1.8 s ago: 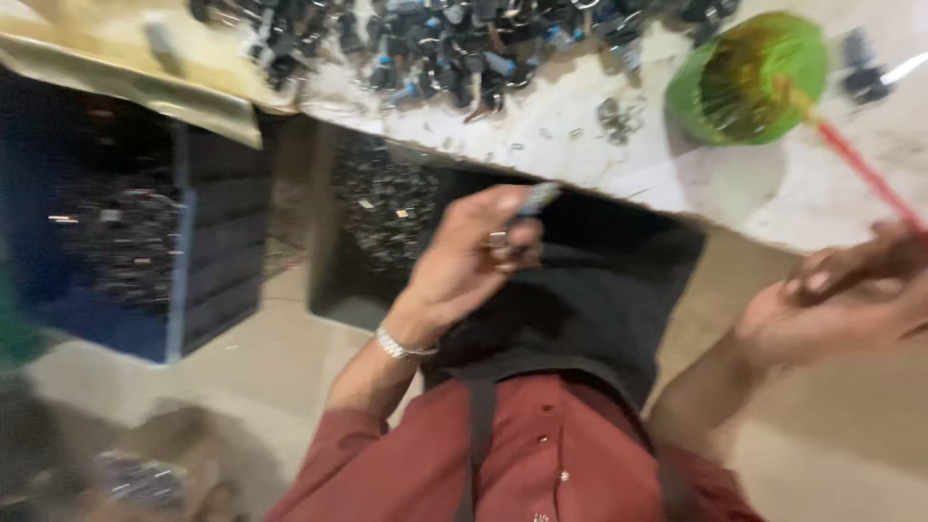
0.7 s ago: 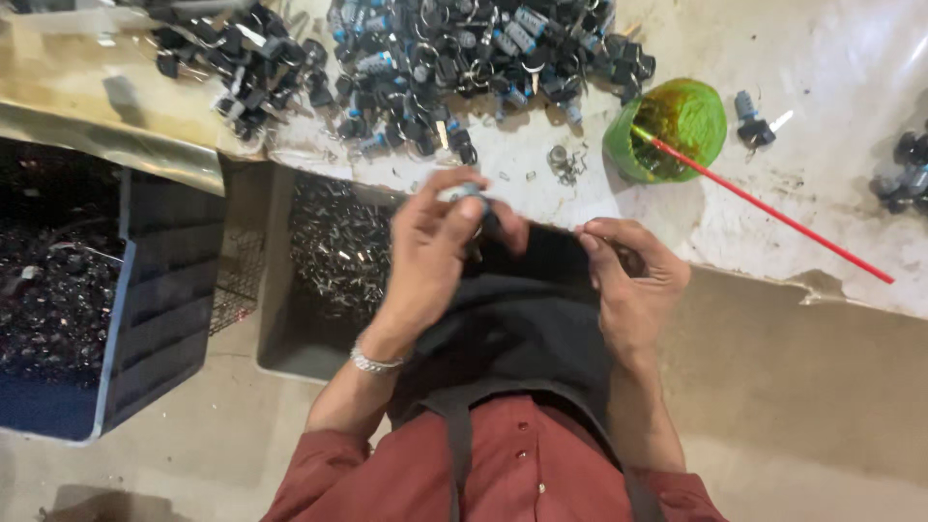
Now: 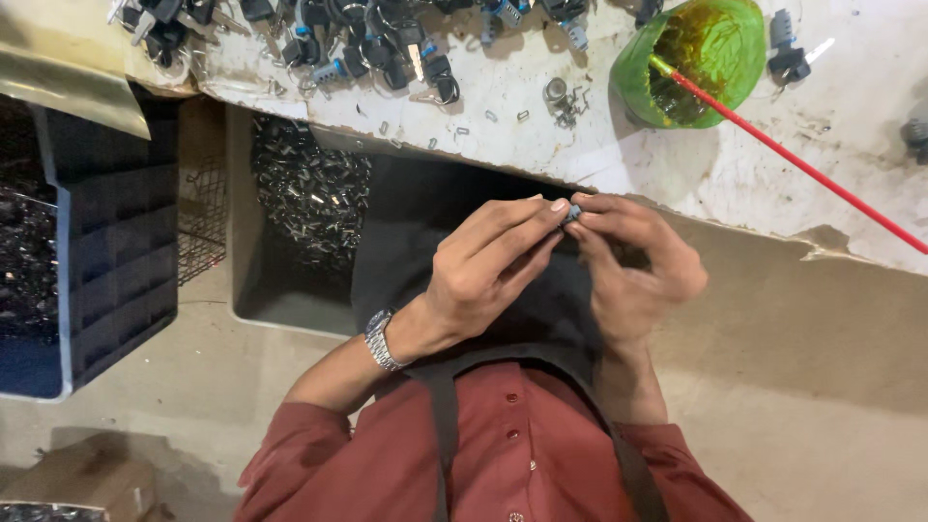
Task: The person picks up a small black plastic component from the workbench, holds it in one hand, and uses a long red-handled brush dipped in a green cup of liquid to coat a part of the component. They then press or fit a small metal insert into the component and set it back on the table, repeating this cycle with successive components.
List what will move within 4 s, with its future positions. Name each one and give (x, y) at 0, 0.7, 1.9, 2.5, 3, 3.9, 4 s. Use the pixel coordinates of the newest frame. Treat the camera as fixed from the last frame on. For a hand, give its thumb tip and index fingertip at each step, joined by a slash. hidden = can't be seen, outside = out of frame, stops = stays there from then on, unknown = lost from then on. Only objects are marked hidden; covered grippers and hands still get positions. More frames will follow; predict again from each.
long red-handled brush: (790, 155) (726, 210) (802, 145) stops
lock cylinder with black keys: (564, 219) (533, 179) hidden hidden hidden hidden hidden
left hand: (555, 233)/(556, 203) (542, 190)/(534, 147) (520, 120)/(537, 85) (489, 115)/(486, 99) (336, 91)/(319, 49) (572, 239)/(567, 204) (571, 234)/(568, 204)
right hand: (574, 220)/(592, 215) (803, 240)/(765, 228) (572, 140)/(586, 96) (575, 162)/(583, 153) (558, 196)/(559, 184) (595, 224)/(608, 218) (587, 221)/(600, 215)

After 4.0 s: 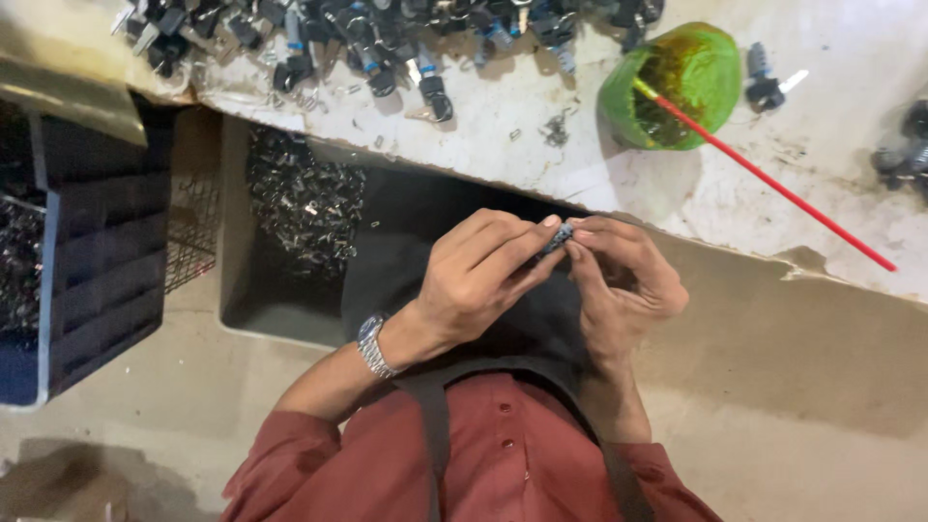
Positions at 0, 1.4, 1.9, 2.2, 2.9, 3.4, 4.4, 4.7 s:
long red-handled brush: (766, 175) (731, 217) (782, 199) (787, 158) stops
lock cylinder with black keys: (551, 242) (516, 188) (327, 197) hidden hidden hidden hidden hidden
lock cylinder with black keys: (434, 93) (434, 93) (434, 93) (434, 93) (496, 156) (526, 185) (559, 213) (558, 203)
left hand: (557, 249)/(553, 220) (526, 202)/(518, 163) (345, 202)/(309, 163) (410, 132)/(453, 103) (467, 178)/(462, 132) (499, 189)/(503, 154) (550, 229)/(552, 197) (544, 223)/(559, 203)
right hand: (573, 237)/(586, 232) (781, 240)/(743, 233) (786, 196)/(756, 189) (583, 206)/(637, 163) (565, 218)/(562, 204) (567, 209)/(569, 194) (576, 216)/(586, 206) (568, 220)/(580, 211)

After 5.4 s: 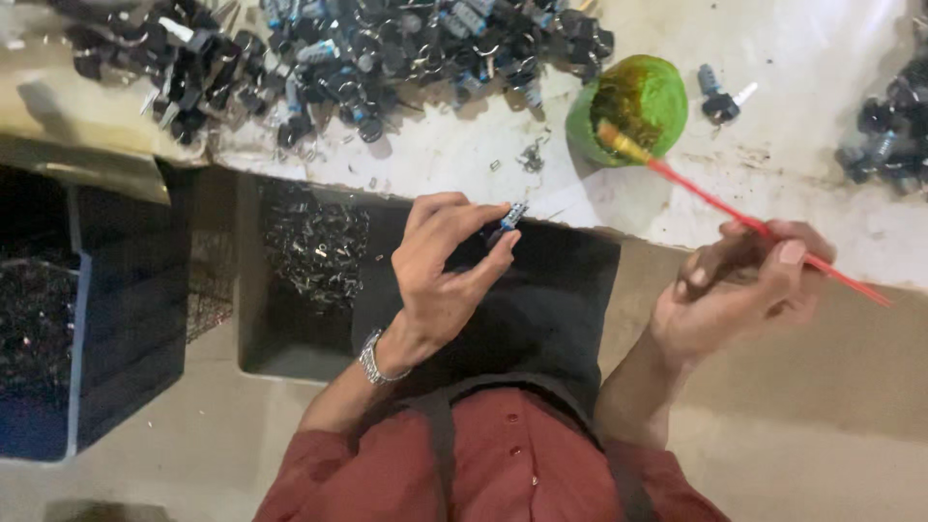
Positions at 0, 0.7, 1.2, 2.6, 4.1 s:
long red-handled brush: (742, 218) (683, 171) (701, 186) stops
lock cylinder with black keys: (502, 226) (364, 227) hidden hidden hidden
lock cylinder with black keys: hidden hidden hidden (455, 183) (521, 235)
left hand: (512, 238)/(498, 208) (377, 235)/(364, 215) (355, 153)/(372, 113) (451, 191)/(447, 165) (522, 241)/(512, 219)
right hand: (795, 251)/(761, 236) (746, 212)/(717, 204) (616, 268)/(611, 251) (527, 258)/(533, 249) (663, 211)/(665, 209)

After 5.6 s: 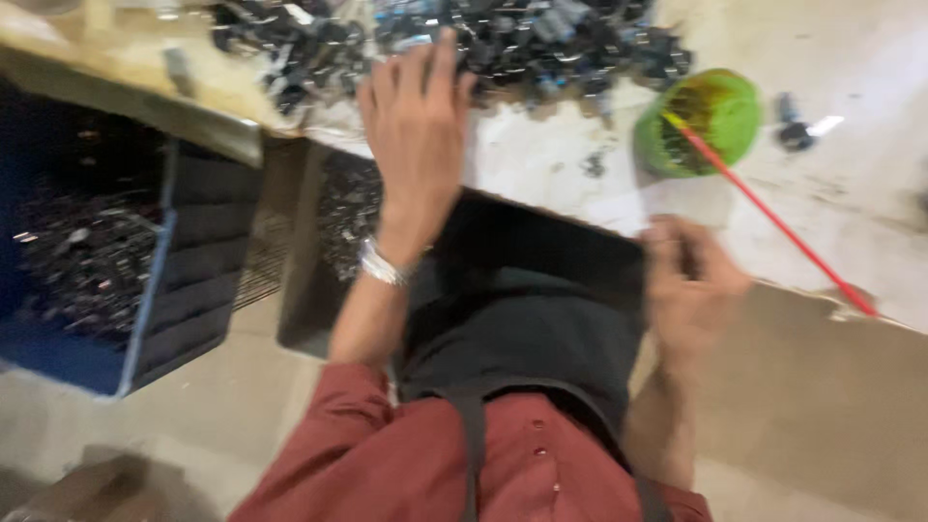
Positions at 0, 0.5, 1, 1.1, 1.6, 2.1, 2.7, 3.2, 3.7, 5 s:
long red-handled brush: (770, 215) (770, 215) (770, 215) (770, 215) (770, 215) (781, 215) (761, 259) (796, 189) stops
lock cylinder with black keys: hidden hidden (504, 130) (526, 132) (595, 240) (574, 218) (584, 214) (404, 229) hidden hidden
lock cylinder with black keys: hidden hidden hidden hidden (537, 131) (537, 131) (537, 131) (537, 131) (530, 133) (558, 257)
left hand: (469, 83)/(444, 36) (501, 164)/(496, 150) (508, 144)/(496, 123) (519, 151)/(510, 128) (584, 258)/(585, 231) (575, 233)/(574, 194) (590, 228)/(586, 192) (422, 235)/(411, 201) (514, 153)/(508, 134) (550, 242)/(573, 246)
right hand: (663, 225)/(662, 225) (590, 192)/(612, 155) (616, 225)/(624, 217) (607, 234)/(614, 223) (609, 247)/(624, 243) (797, 232)/(798, 218) (830, 289)/(809, 272) (780, 221)/(768, 225) (588, 192)/(608, 154) (773, 231)/(764, 227)

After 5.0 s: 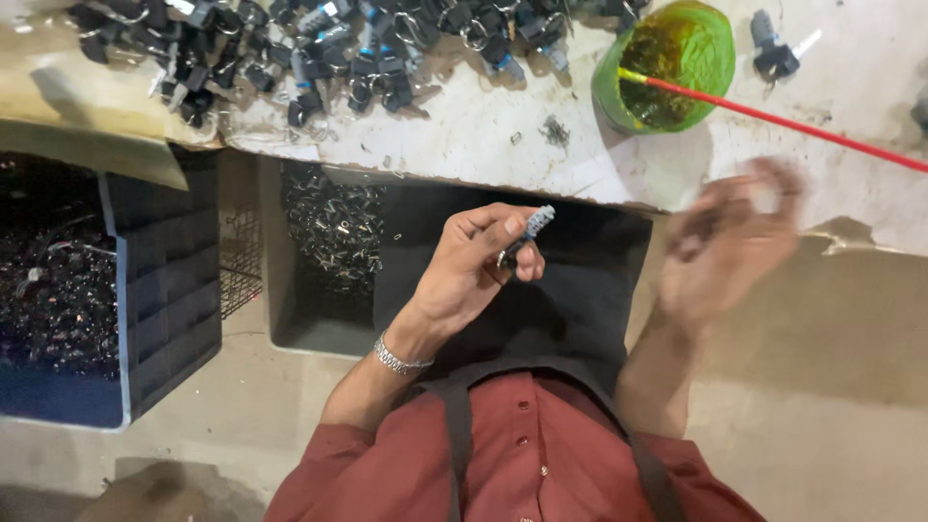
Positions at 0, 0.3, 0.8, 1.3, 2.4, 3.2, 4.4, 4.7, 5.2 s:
long red-handled brush: (773, 119) (811, 178) (685, 217) (733, 130) (766, 142) stops
lock cylinder with black keys: (525, 235) (521, 218) (529, 209) (325, 238) hidden hidden hidden hidden hidden
lock cylinder with black keys: hidden hidden hidden hidden (468, 170) (494, 163) (555, 213) (562, 209) (567, 210)
left hand: (514, 219)/(540, 217) (507, 198)/(538, 199) (511, 184)/(545, 184) (332, 222)/(324, 213) (459, 179)/(458, 143) (489, 165)/(506, 142) (555, 230)/(551, 195) stops
right hand: (751, 174)/(741, 170) (909, 207)/(836, 194) (761, 238)/(722, 227) (759, 158)/(741, 158) (653, 179)/(648, 154) (606, 173)/(608, 161) (585, 201)/(593, 197) (588, 204)/(597, 196) (591, 208)/(603, 199)

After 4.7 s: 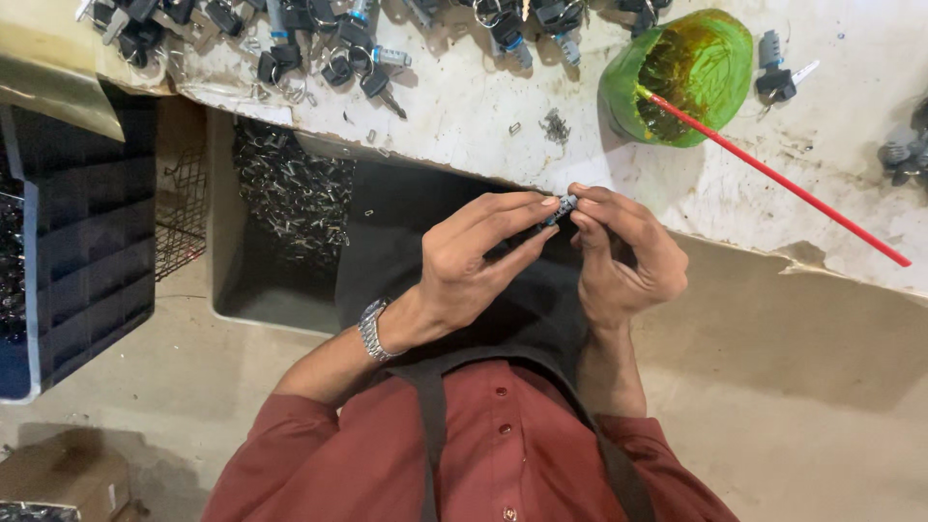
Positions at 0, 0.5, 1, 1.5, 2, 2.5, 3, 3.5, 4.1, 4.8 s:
long red-handled brush: (773, 175) (773, 175) (773, 175) (773, 175) (806, 204) (693, 226) (735, 153) (765, 185) stops
lock cylinder with black keys: (557, 210) (562, 213) (572, 217) (518, 176) (527, 185) (535, 182) (343, 179) hidden hidden hidden
left hand: (546, 232)/(547, 199) (549, 233)/(549, 203) (551, 238)/(559, 216) (516, 193)/(513, 161) (527, 196)/(524, 160) (539, 197)/(533, 159) (357, 187)/(342, 155) (396, 41)/(393, 18) (560, 242)/(562, 205) (545, 238)/(540, 207)
right hand: (582, 208)/(592, 201) (586, 213)/(598, 205) (583, 217)/(601, 199) (585, 182)/(591, 161) (838, 216)/(797, 201) (746, 242)/(719, 232) (788, 214)/(760, 190) (544, 218)/(573, 167) (592, 219)/(598, 217) (654, 192)/(661, 199)

